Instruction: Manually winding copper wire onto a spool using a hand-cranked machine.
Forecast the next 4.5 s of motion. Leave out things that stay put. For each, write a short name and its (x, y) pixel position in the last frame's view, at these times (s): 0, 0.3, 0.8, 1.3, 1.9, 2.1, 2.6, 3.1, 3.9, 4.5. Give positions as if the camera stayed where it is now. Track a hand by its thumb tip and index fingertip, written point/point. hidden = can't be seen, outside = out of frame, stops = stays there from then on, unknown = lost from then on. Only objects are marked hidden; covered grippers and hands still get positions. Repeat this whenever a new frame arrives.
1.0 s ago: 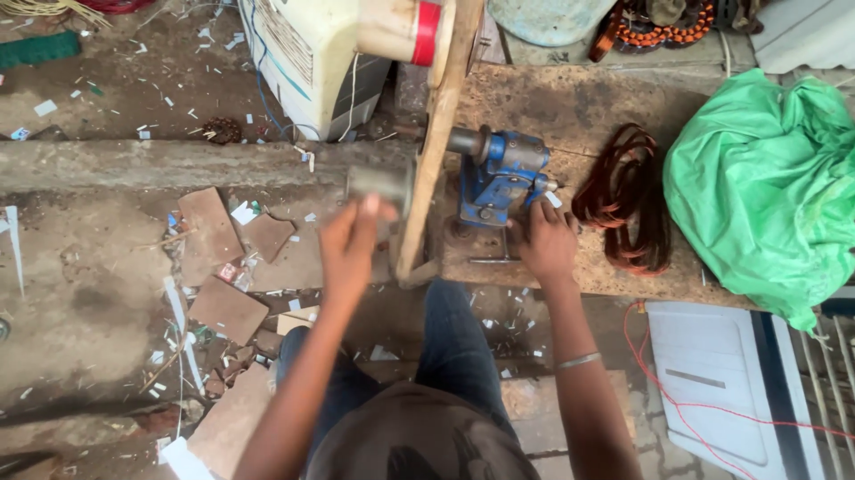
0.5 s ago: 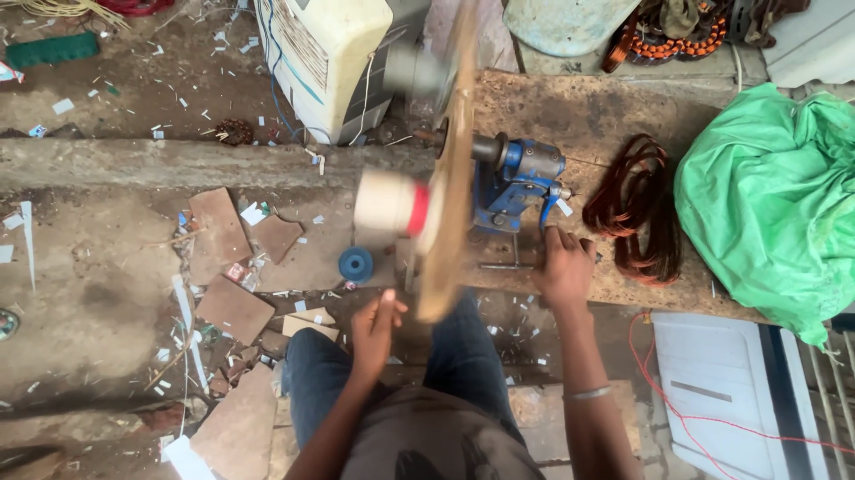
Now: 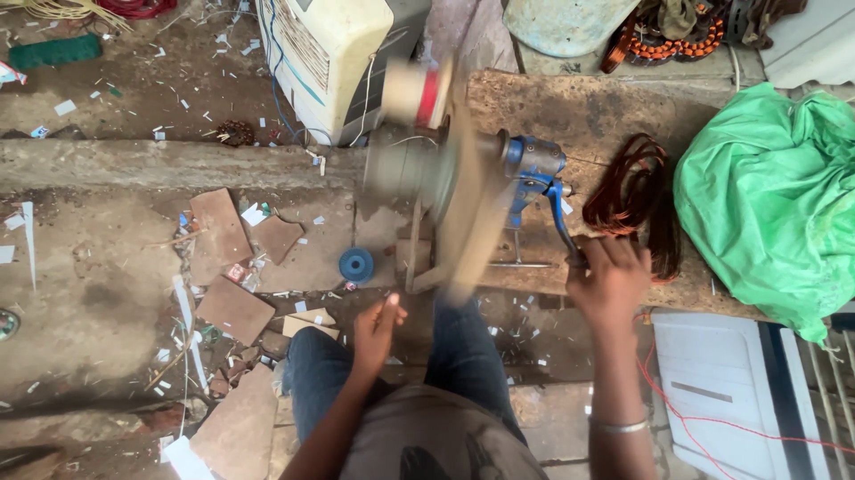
blue metal crank handle: (564, 229) (582, 212) (597, 151) (564, 166) (552, 231) (572, 219) (588, 142) (551, 198) (593, 183) (564, 181)
wooden winding arm with two spools: (464, 167) (486, 143) (463, 140) (453, 153) (452, 154) (456, 134) (455, 143) (451, 168) (477, 144) (455, 164)
right hand: (579, 252)/(581, 239) (622, 200)/(619, 198) (619, 113)/(625, 102) (559, 173)/(559, 137) (566, 258)/(566, 250) (601, 218)/(603, 215) (608, 123)/(631, 82) (530, 216)/(553, 202) (627, 167)/(623, 153) (549, 190)/(563, 150)

